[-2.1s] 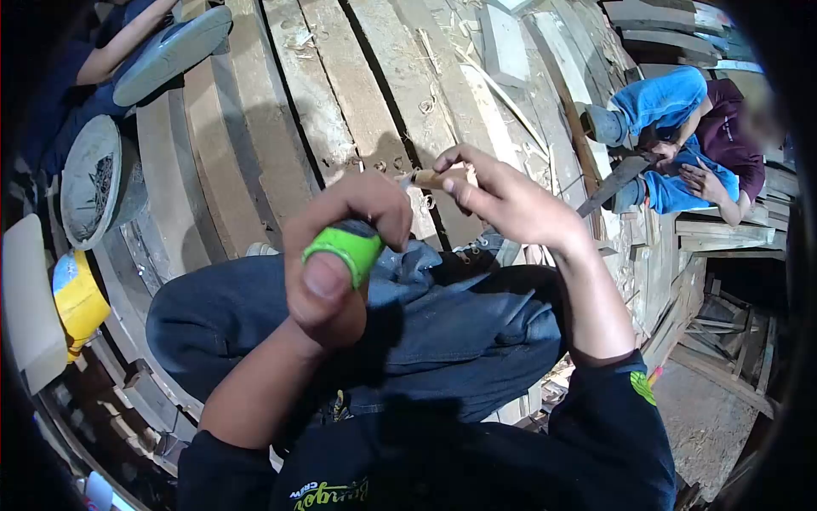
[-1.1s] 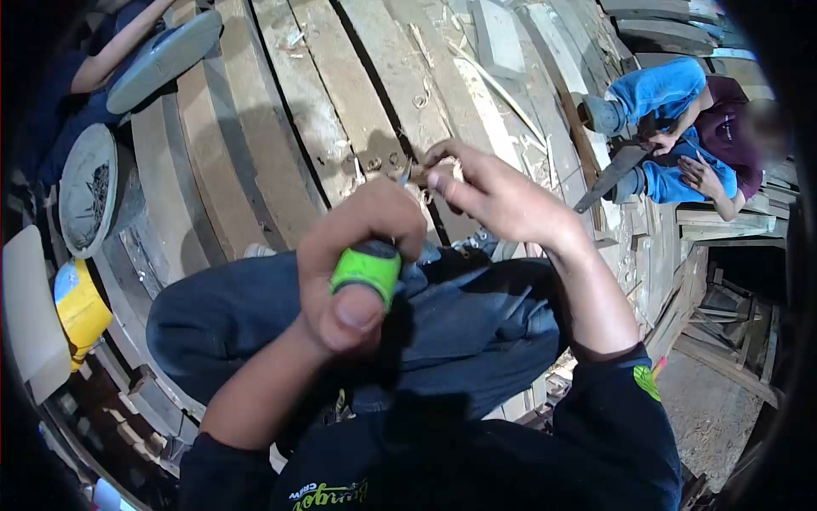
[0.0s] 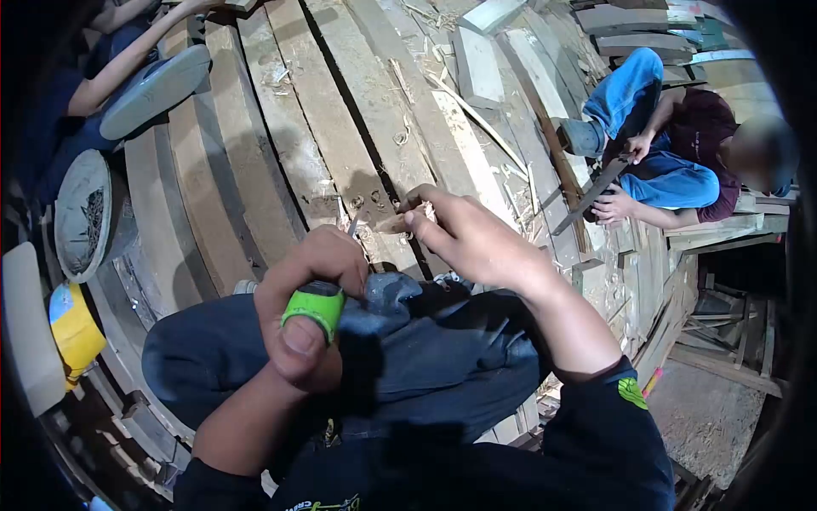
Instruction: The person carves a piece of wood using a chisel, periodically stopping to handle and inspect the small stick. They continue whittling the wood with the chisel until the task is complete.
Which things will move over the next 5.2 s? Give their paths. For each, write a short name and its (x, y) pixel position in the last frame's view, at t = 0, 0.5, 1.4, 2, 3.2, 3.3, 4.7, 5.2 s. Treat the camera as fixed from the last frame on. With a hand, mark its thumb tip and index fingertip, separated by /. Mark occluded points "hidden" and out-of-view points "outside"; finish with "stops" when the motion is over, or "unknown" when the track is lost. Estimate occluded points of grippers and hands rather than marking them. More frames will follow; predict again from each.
green-handled chisel: (317, 298) (353, 320) (382, 312) (400, 337) (397, 323) (395, 319) (398, 346) (396, 325)
small whittled wooden stick: (398, 222) (399, 228) (404, 227) (409, 236) (413, 244) (412, 246) (406, 247) (403, 248)
left hand: (298, 329)/(353, 289) (343, 335)/(383, 295) (408, 336)/(407, 309) (454, 431)/(437, 367) (450, 481)/(438, 400) (448, 459)/(435, 381) (439, 399)/(423, 352) (428, 346)/(414, 321)
right hand: (408, 215)/(415, 210) (406, 232)/(414, 218) (416, 225)/(412, 218) (450, 254)/(423, 236) (446, 267)/(423, 239) (446, 268)/(426, 237) (453, 287)/(426, 244) (455, 289)/(427, 247)

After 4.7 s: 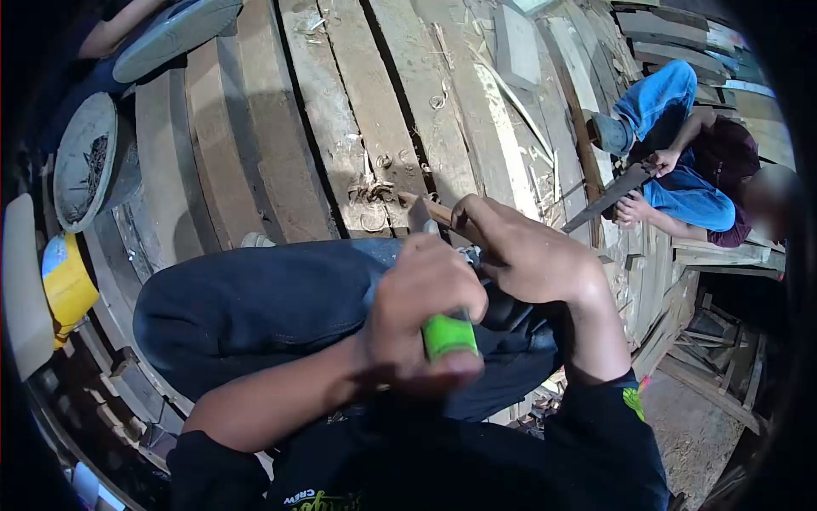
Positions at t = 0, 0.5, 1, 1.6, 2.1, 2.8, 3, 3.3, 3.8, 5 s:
green-handled chisel: (444, 319) (440, 295) (439, 273) (446, 269) (444, 261) (463, 305) (462, 297) (461, 307) (452, 285) (403, 236)
small whittled wooden stick: (442, 213) (440, 214) (444, 214) (445, 212) (445, 210) (453, 214) (450, 213) (454, 213) (451, 210) (462, 190)
left hand: (490, 382)/(466, 328) (481, 323)/(456, 293) (478, 287)/(453, 271) (486, 290)/(459, 269) (480, 272)/(457, 260) (500, 328)/(472, 296) (500, 319)/(470, 290) (493, 332)/(473, 298) (490, 303)/(464, 278) (448, 217)/(441, 182)
right hand: (486, 262)/(464, 213) (488, 264)/(465, 216) (486, 261)/(468, 215) (485, 255)/(468, 212) (486, 252)/(471, 205) (489, 249)/(477, 205) (487, 248)/(477, 207) (487, 248)/(478, 207) (492, 240)/(482, 206) (467, 198)/(477, 146)

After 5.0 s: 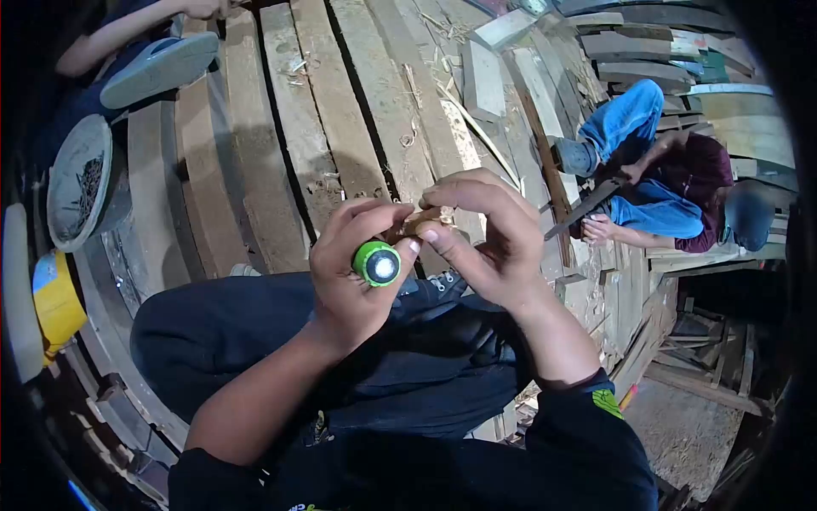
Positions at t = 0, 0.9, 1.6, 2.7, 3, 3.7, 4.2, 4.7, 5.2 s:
green-handled chisel: (375, 262) (376, 272) (381, 283) (304, 248) (407, 287) (410, 290) (406, 302) (415, 311) (281, 234)
small whittled wooden stick: (423, 220) (418, 229) (430, 236) (414, 215) (418, 222) (417, 217) (402, 225) (394, 224) (406, 226)
left hand: (414, 244)/(405, 214) (411, 250)/(404, 221) (416, 256)/(410, 229) (366, 213)/(346, 211) (468, 436)/(450, 373) (460, 445)/(439, 383) (462, 463)/(447, 405) (461, 479)/(455, 404) (216, 290)/(306, 193)
right hand: (426, 226)/(431, 182) (511, 192)/(498, 183) (461, 244)/(471, 231) (444, 237)/(449, 221) (445, 250)/(450, 235) (454, 247)/(452, 232) (439, 254)/(426, 242) (434, 255)/(418, 238) (439, 224)/(430, 207)

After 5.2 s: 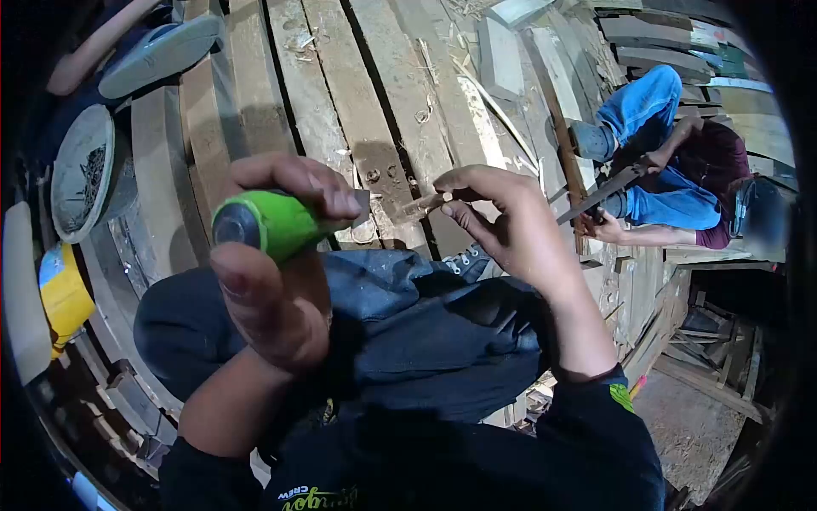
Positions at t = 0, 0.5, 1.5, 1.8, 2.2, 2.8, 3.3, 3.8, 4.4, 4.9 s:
green-handled chisel: (278, 220) (270, 321) (417, 329) (428, 344) (418, 340) (421, 348) (424, 353) (427, 359) (422, 336) (424, 335)
small whittled wooden stick: (421, 207) (413, 244) (403, 229) (411, 243) (406, 244) (414, 247) (411, 244) stops
left hand: (200, 292)/(309, 171) (119, 431)/(296, 282) outside/(467, 417) outside/(478, 451) outside/(480, 447) outside/(468, 458) outside/(470, 464) outside/(476, 467) (467, 502)/(477, 442) (470, 498)/(480, 440)
right hand: (457, 206)/(448, 187) (433, 244)/(430, 233) (435, 253)/(434, 235) (446, 276)/(454, 266) (435, 286)/(455, 297) (438, 279)/(458, 295) (444, 276)/(454, 291) (443, 276)/(457, 286) (442, 279)/(452, 288) (442, 290)/(457, 290)

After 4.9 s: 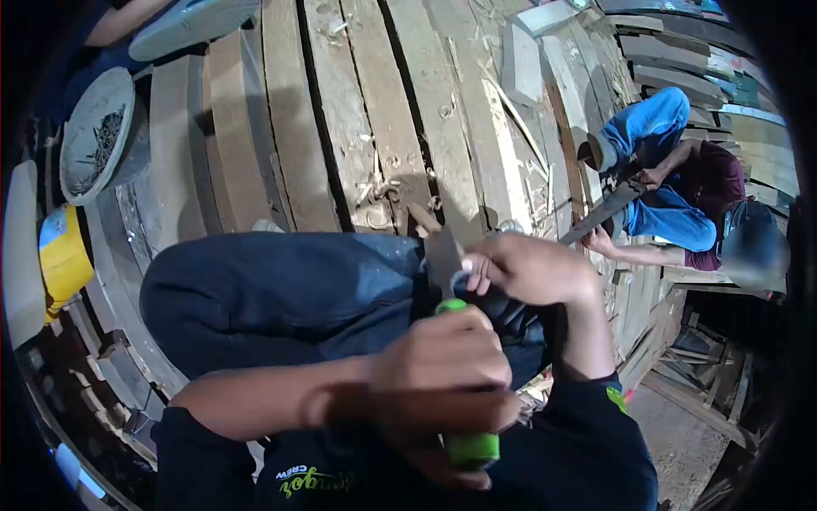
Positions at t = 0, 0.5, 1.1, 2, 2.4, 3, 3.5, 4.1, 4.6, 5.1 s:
green-handled chisel: (452, 309) (361, 302) (417, 245) (417, 223) (429, 244) (409, 218) (404, 225) (413, 301) (406, 377) (403, 406)
small whittled wooden stick: (430, 226) (446, 236) (483, 231) (438, 161) (467, 184) (524, 169) (475, 189) (449, 233) (417, 274) (409, 288)
left hand: (487, 474)/(501, 413) (355, 408)/(421, 287) (461, 241)/(445, 211) (434, 220)/(430, 193) (448, 236)/(434, 219) (427, 197)/(436, 166) (445, 208)/(443, 193) (438, 492)/(435, 376) outside/(399, 473) outside/(398, 481)
right hand: (460, 274)/(472, 278) (480, 263)/(465, 229) (502, 256)/(477, 222) (493, 281)/(483, 239) (469, 234)/(478, 174) (509, 226)/(496, 125) (483, 203)/(478, 183) (465, 264)/(482, 260) (419, 320)/(435, 287) (416, 321)/(410, 314)

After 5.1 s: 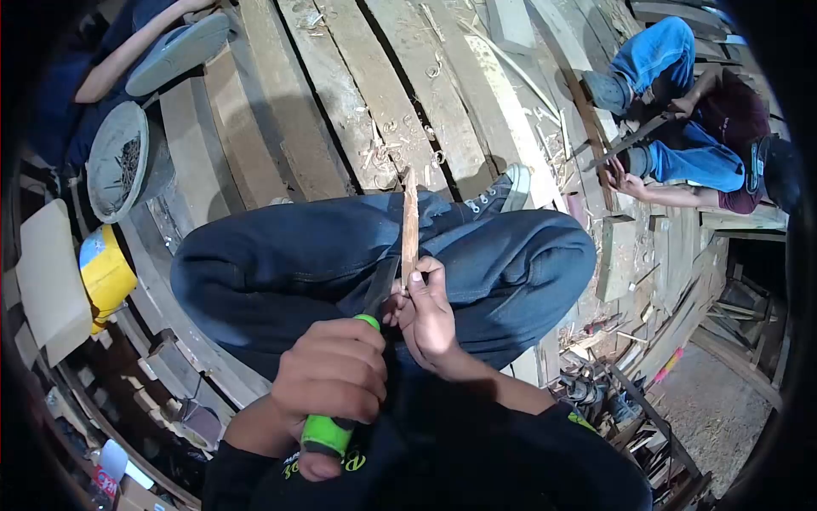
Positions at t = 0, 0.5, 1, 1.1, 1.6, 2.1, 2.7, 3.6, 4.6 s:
green-handled chisel: (364, 327) (398, 284) (416, 264) (421, 261) (433, 303) (426, 324) (429, 330) (426, 309) (425, 297)
small whittled wooden stick: (410, 236) (411, 216) (417, 218) (417, 217) (417, 219) (414, 222) (414, 220) (413, 215) (412, 212)
left hand: (334, 483)/(367, 411) (378, 462)/(399, 378) (419, 425)/(430, 360) (430, 418)/(436, 359) (456, 417)/(453, 397) (450, 462)/(448, 411) (451, 457)/(452, 410) (433, 452)/(443, 401) (428, 442)/(441, 394)
right hand: (419, 268)/(415, 262) (410, 250)/(392, 266) (418, 257)/(412, 279) (420, 256)/(412, 278) (422, 259)/(399, 278) (419, 263)/(397, 277) (421, 256)/(398, 267) (415, 257)/(393, 267) (414, 258)/(393, 268)

